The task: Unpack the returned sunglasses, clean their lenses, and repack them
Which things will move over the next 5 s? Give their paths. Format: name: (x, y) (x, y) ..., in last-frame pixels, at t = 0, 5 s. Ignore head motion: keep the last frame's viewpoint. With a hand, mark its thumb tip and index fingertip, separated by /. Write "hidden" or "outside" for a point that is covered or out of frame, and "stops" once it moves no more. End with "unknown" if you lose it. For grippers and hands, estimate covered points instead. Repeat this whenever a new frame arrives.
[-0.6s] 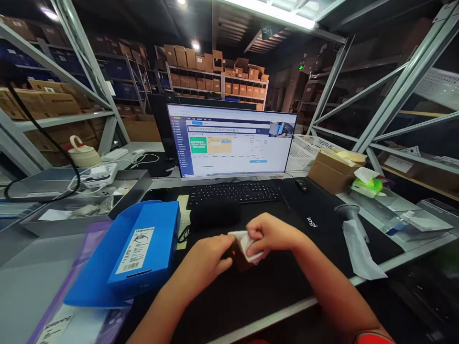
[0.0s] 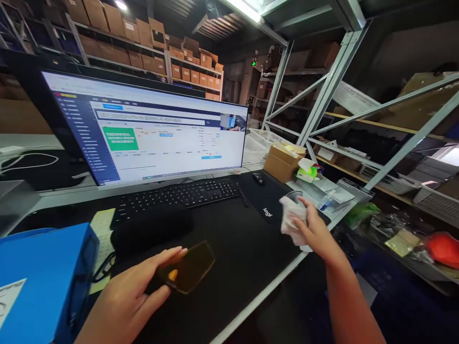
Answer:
crumpled white cleaning wipe: (294, 220) (245, 224)
right hand: (291, 218)/(293, 202) (352, 170)/(354, 172)

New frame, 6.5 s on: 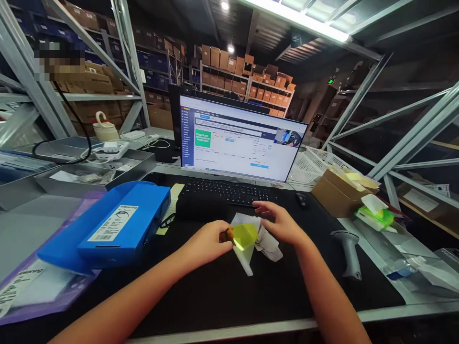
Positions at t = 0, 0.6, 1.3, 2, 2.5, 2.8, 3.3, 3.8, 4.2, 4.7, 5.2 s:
yellow sunglass lens: (243, 235) (261, 228) (284, 205) (270, 210) (266, 216) (263, 220) (259, 226) (286, 259) (280, 286) (276, 291) (277, 298)
translucent white lens sleeve: (244, 248) (260, 248) (252, 250) (225, 248) (200, 269) (201, 272) (211, 251) (222, 259) stops
left hand: (234, 245)/(234, 243) (257, 236)/(259, 219) (251, 250)/(251, 238) (202, 261)/(214, 253) (181, 314)/(186, 314) (201, 291)/(203, 295) (222, 268)/(224, 268) (245, 287)/(239, 290) (250, 292)/(241, 291) (246, 285)/(247, 293) (247, 289)/(249, 298)
right hand: (259, 224)/(250, 206) (271, 239)/(261, 219) (288, 217)/(293, 203) (279, 223)/(282, 208) unknown

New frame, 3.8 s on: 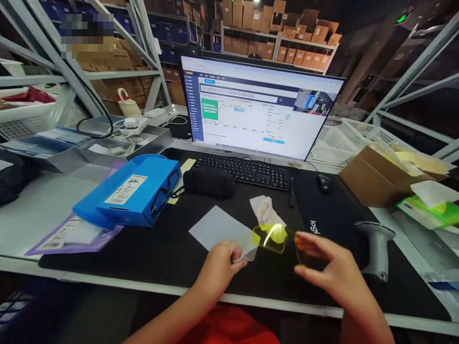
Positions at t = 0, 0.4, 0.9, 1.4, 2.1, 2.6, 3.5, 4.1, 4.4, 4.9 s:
yellow sunglass lens: (288, 244) (279, 267) (272, 272) (273, 279) (256, 279) (265, 276) (234, 260) (245, 237) (229, 229) (225, 220)
translucent white lens sleeve: (222, 232) (225, 233) (221, 231) (222, 234) (217, 243) (220, 250) (221, 253) (239, 250) (232, 257) (232, 228)
left hand: (243, 261)/(235, 262) (247, 267)/(237, 264) (242, 260)/(242, 268) (242, 264)/(243, 272) (239, 258)/(240, 268) (243, 274)/(247, 281) (238, 279)/(244, 283) (239, 236)/(235, 246) (226, 203)/(226, 213) (216, 197)/(220, 174)
right hand: (296, 265)/(295, 234) (288, 287)/(287, 257) (293, 291)/(288, 262) (290, 298)/(287, 268) (273, 291)/(264, 270) (269, 291)/(266, 258) (244, 276)/(245, 240) (209, 270)/(264, 202) (206, 266)/(226, 188) (225, 189)/(224, 200)

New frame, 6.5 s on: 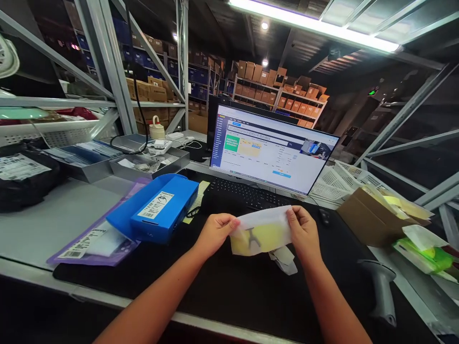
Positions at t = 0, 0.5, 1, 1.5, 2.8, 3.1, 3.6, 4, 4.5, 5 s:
yellow sunglass lens: (257, 239) (251, 248) (246, 283) (232, 282) (238, 274) (252, 256) (302, 217) (226, 233) (232, 265) (240, 284)
translucent white lens sleeve: (260, 231) (254, 241) (250, 277) (234, 279) (235, 276) (251, 257) (301, 215) (224, 231) (231, 261) (241, 284)
black zippered sunglasses case: (221, 204) (221, 204) (221, 204) (221, 204) (221, 204) (221, 204) (229, 234) (234, 272) (228, 290) (233, 300)
left hand: (242, 220)/(240, 227) (243, 231)/(240, 236) (239, 257)/(235, 262) (236, 261)/(236, 265) (246, 261)/(243, 255) (224, 212)/(232, 189) (215, 239)/(219, 243) (234, 286)/(242, 284) (230, 304)/(233, 289) (235, 318)/(230, 273)
right hand: (288, 209)/(285, 215) (285, 225)/(290, 226) (281, 267)/(280, 265) (249, 294)/(241, 272) (254, 288)/(249, 265) (267, 268)/(266, 252) (301, 224)/(310, 220) (241, 251)/(242, 237) (249, 285)/(230, 257) (246, 307)/(238, 291)

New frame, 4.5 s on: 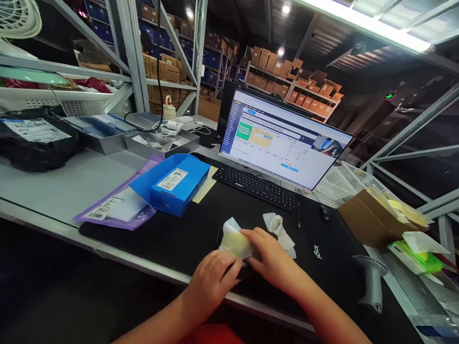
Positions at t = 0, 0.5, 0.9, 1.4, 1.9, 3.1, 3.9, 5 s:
yellow sunglass lens: (237, 244) (243, 260) (245, 262) (242, 259) (242, 259) (242, 259) (242, 259) hidden
translucent white lens sleeve: (236, 240) (244, 260) (245, 261) (242, 258) (242, 258) (242, 258) (242, 258) hidden
black zippered sunglasses case: (237, 260) (240, 269) (243, 271) (247, 264) (241, 265) (255, 259) (245, 256) (262, 250)
left hand: (237, 272)/(240, 261) (239, 286)/(238, 247) (238, 277)/(232, 253) (238, 267)/(228, 243) (229, 273)/(218, 229) (243, 266)/(258, 233) (232, 268)/(249, 227) (220, 246)/(224, 237)
right hand: (254, 260)/(239, 234) (251, 277)/(244, 264) (263, 265)/(253, 252) (272, 277)/(274, 249) (261, 287)/(271, 258) (257, 287)/(266, 260) (251, 276)/(256, 231) (270, 260)/(272, 230)

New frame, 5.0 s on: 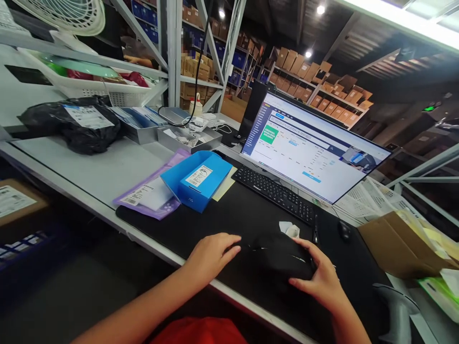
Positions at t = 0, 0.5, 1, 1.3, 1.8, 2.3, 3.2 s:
black zippered sunglasses case: (281, 260) (266, 258) (264, 273) (263, 283) (279, 278) (288, 289) (297, 236)
left hand: (240, 249)/(243, 240) (232, 239)/(228, 252) (293, 286)/(293, 291) (259, 273)/(277, 252) (257, 286)/(270, 250) (258, 316)/(298, 262) (198, 182)/(184, 179)
right hand: (290, 273)/(293, 241) (275, 275)/(276, 239) (257, 262)/(251, 242) (272, 268)/(264, 245) (322, 278)/(303, 268) (315, 239)/(298, 229) (315, 245)/(317, 229)

